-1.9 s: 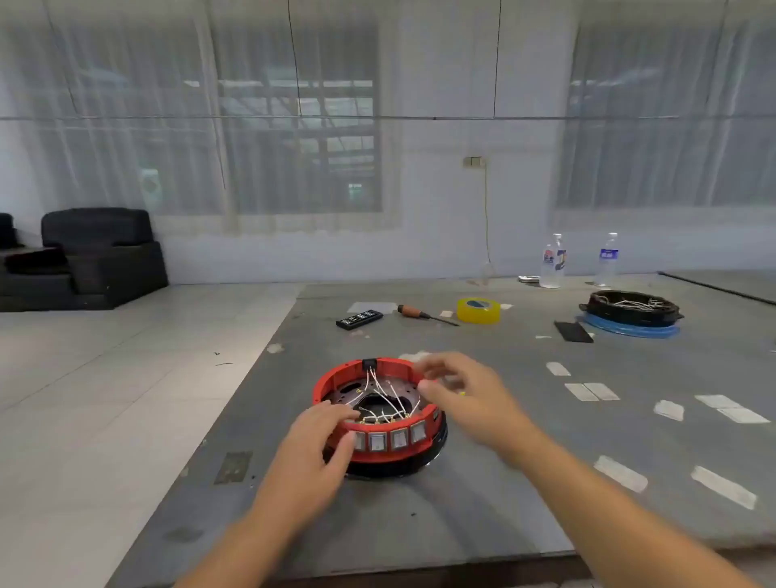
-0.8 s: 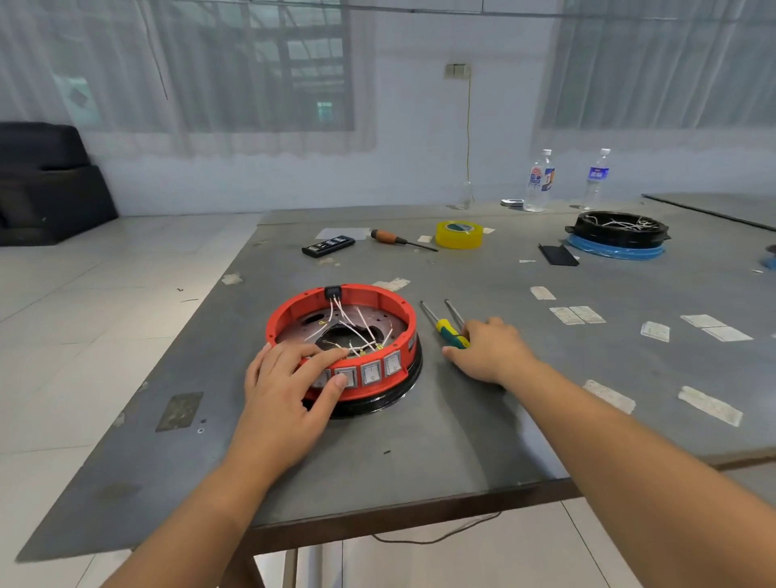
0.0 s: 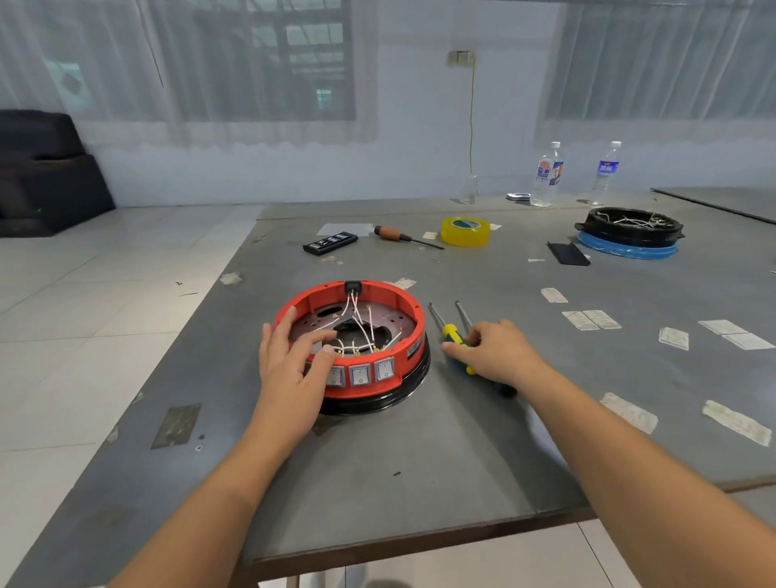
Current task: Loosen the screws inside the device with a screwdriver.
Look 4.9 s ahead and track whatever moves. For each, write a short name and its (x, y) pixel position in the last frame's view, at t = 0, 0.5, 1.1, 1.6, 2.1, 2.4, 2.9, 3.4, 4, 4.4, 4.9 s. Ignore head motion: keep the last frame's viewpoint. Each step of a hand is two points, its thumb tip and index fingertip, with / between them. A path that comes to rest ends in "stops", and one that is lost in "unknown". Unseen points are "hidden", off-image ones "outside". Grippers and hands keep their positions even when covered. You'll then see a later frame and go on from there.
round red and black appliance base: (352, 343) (354, 344) (354, 342) (338, 299) (327, 280) (333, 278) (317, 271) (277, 261) (253, 266) (258, 268) (272, 266)
teal-handled screwdriver: (478, 339) (484, 356) (489, 357) (440, 304) (402, 314) (403, 312) (388, 313) (383, 298) (374, 323) (371, 298) (405, 293)
left hand: (330, 344)/(340, 335) (305, 332)/(278, 315) (300, 344)/(296, 348) (291, 326)/(285, 313) (298, 308)/(273, 298) (312, 319)/(277, 312) (315, 324)/(305, 321) (293, 314)/(265, 315) (278, 319)/(241, 317) (283, 324)/(252, 321) (284, 324)/(248, 313)
right hand: (443, 343)/(469, 354) (469, 323)/(473, 349) (487, 349)/(504, 361) (420, 283)/(429, 309) (374, 302)/(377, 317) (378, 297)/(375, 317) (362, 288)/(362, 313) (381, 299)/(372, 303) (398, 336)/(402, 320) (406, 301)/(408, 284) (433, 279)/(444, 279)

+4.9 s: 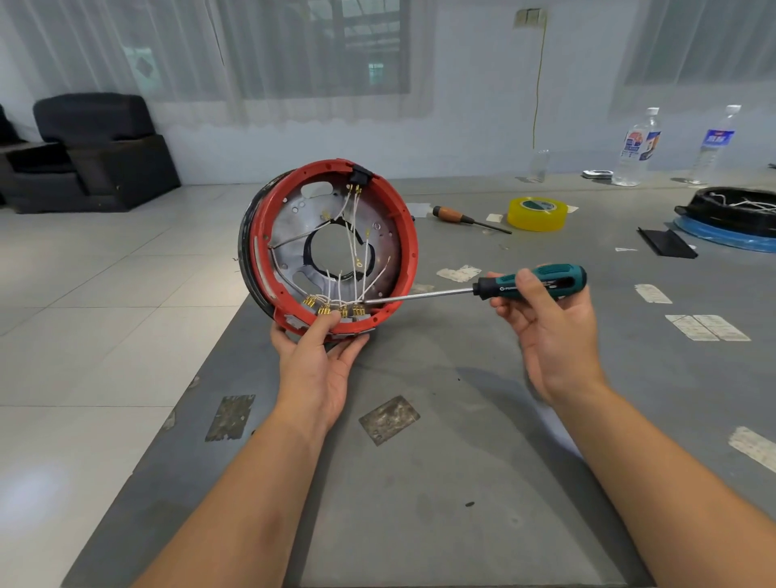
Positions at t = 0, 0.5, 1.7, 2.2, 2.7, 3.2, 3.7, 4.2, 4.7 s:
round red and black appliance base: (330, 250) (331, 250) (340, 249) (322, 250) (314, 253) (305, 254) (300, 254) (308, 252) (305, 249)
teal-handled screwdriver: (485, 289) (486, 293) (473, 281) (478, 318) (475, 328) (466, 337) (465, 336) (468, 336) (454, 334)
left hand: (341, 314)/(303, 299) (342, 314)/(300, 295) (350, 315)/(303, 294) (341, 314)/(291, 301) (338, 312)/(295, 310) (336, 311)/(295, 315) (336, 309)/(294, 317) (337, 310)/(292, 311) (338, 313)/(278, 306)
right hand: (519, 273)/(532, 273) (519, 276)/(533, 274) (489, 273)/(508, 252) (509, 320)/(518, 305) (507, 337)/(518, 323) (494, 350)/(511, 339) (498, 337)/(512, 341) (495, 343)/(511, 337) (481, 351)/(464, 326)

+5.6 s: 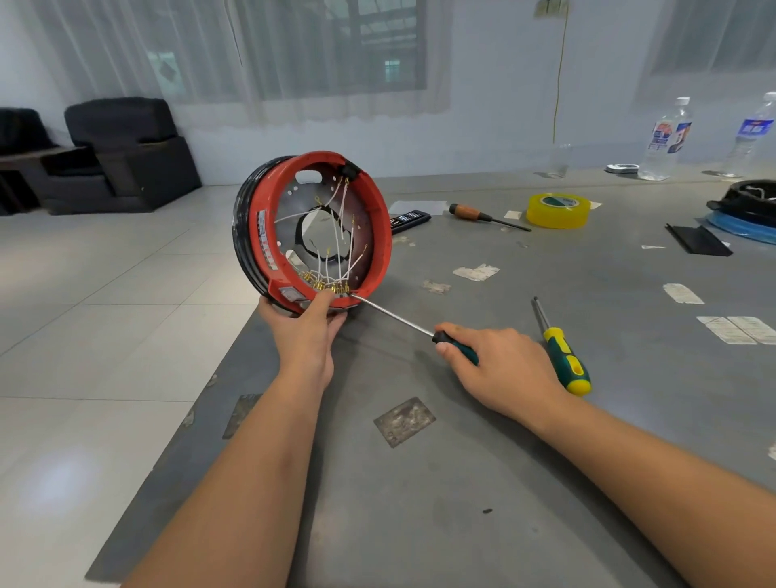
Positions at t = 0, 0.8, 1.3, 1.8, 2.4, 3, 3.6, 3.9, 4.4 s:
round red and black appliance base: (314, 233) (314, 234) (309, 236) (326, 233) (346, 231) (351, 229) (328, 232) (343, 230) (334, 226)
teal-handled screwdriver: (439, 337) (433, 345) (430, 344) (442, 338) (461, 338) (458, 343) (438, 347) (440, 347) (449, 342)
left hand: (337, 291)/(286, 281) (340, 292)/(293, 286) (338, 289)/(294, 289) (344, 291)/(306, 285) (341, 295)/(324, 281) (344, 295)/(329, 282) (333, 294)/(316, 286) (342, 295)/(320, 283) (340, 293)/(308, 280)
right hand: (442, 340)/(436, 321) (435, 348)/(435, 337) (429, 348)/(429, 334) (445, 338)/(442, 331) (471, 342)/(466, 336) (466, 346)/(462, 341) (445, 352)/(437, 354) (449, 351)/(440, 345) (461, 345)/(447, 338)

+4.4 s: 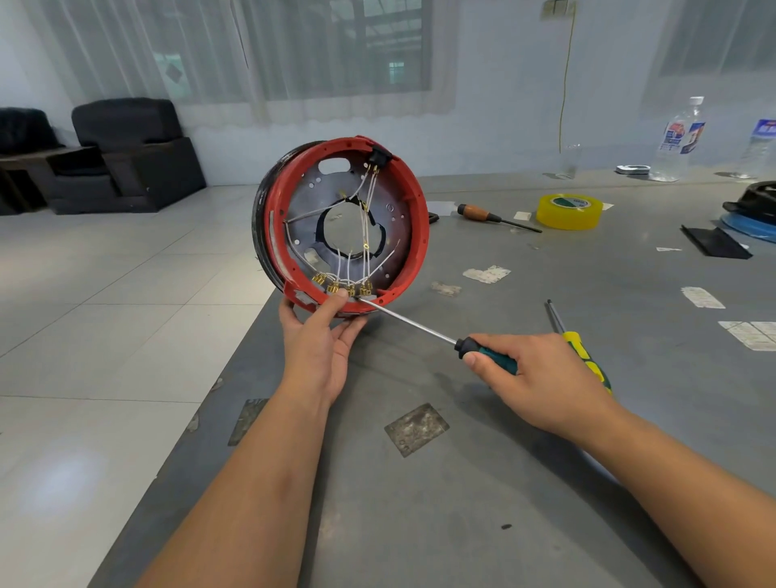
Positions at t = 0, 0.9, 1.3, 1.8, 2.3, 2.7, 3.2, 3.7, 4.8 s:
round red and black appliance base: (343, 225) (341, 232) (353, 237) (355, 237) (331, 234) (316, 234) (309, 234) (319, 234) (322, 232)
teal-handled screwdriver: (463, 347) (463, 351) (469, 354) (468, 356) (455, 358) (444, 360) (440, 359) (453, 349) (445, 357)
left hand: (349, 295)/(316, 281) (349, 289)/(318, 290) (354, 296)/(323, 292) (355, 297)/(324, 290) (345, 297)/(316, 300) (341, 294)/(313, 300) (339, 292)/(311, 299) (338, 290)/(314, 297) (338, 292)/(318, 294)
right hand: (477, 350)/(461, 342) (471, 352)/(465, 356) (478, 353)/(471, 358) (475, 354)/(472, 365) (458, 361)/(462, 367) (448, 361)/(454, 369) (443, 358)/(455, 383) (457, 352)/(458, 351) (449, 353)/(460, 381)

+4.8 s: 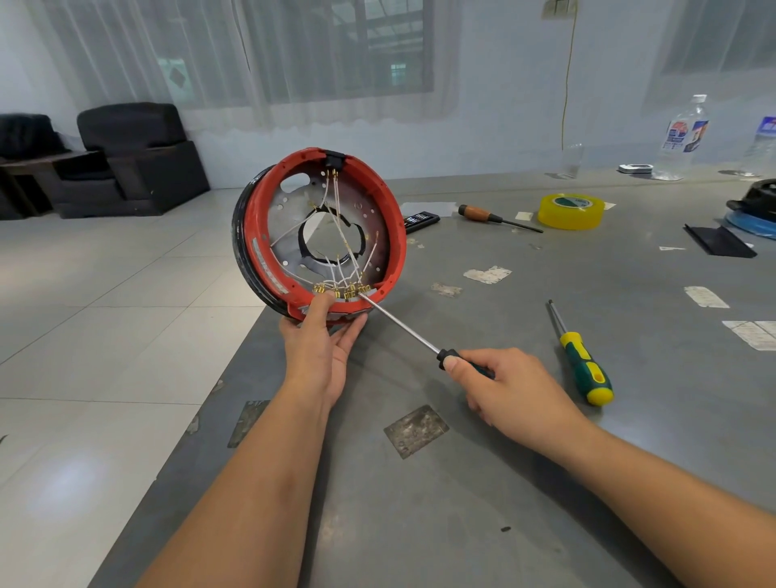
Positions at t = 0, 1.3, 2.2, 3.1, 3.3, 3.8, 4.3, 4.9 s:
round red and black appliance base: (321, 234) (361, 243) (363, 241) (369, 242) (375, 242) (347, 236) (319, 233) (318, 232)
teal-handled screwdriver: (445, 358) (463, 356) (479, 351) (478, 352) (481, 352) (462, 361) (440, 365) (450, 353)
left hand: (338, 293)/(318, 295) (338, 281)/(314, 284) (341, 293)/(315, 292) (342, 291)/(317, 287) (346, 291)/(320, 283) (332, 289)/(311, 291) (318, 287)/(297, 297) (320, 287)/(297, 294)
right hand: (449, 354)/(460, 382) (468, 360)/(457, 353) (486, 356)/(477, 356) (484, 352)/(477, 360) (483, 352)/(479, 360) (468, 362)/(467, 374) (444, 364)/(451, 384) (457, 356)/(456, 361)

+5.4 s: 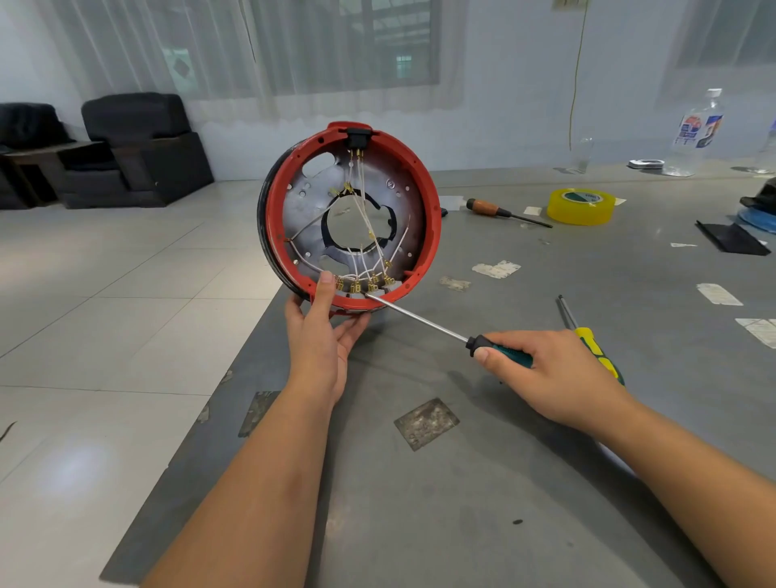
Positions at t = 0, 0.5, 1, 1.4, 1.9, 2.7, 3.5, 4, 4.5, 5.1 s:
round red and black appliance base: (350, 218) (344, 219) (347, 219) (339, 222) (344, 224) (365, 237) (377, 241) stops
teal-handled screwdriver: (474, 344) (473, 344) (470, 347) (453, 349) (457, 351) (472, 355) (489, 355) (493, 345) stops
left hand: (332, 275)/(320, 277) (323, 274)/(319, 280) (325, 277)/(323, 281) (325, 276)/(324, 285) (345, 291)/(338, 296) (350, 301)/(319, 284) (352, 306)/(328, 296) stops
right hand: (482, 346)/(472, 345) (481, 348)/(470, 343) (478, 353)/(466, 347) (461, 353)/(452, 355) (465, 356)/(454, 351) (479, 357)/(468, 357) (495, 354)/(483, 353) (495, 346)/(490, 347) (493, 348)/(484, 346) (493, 342)/(483, 336)

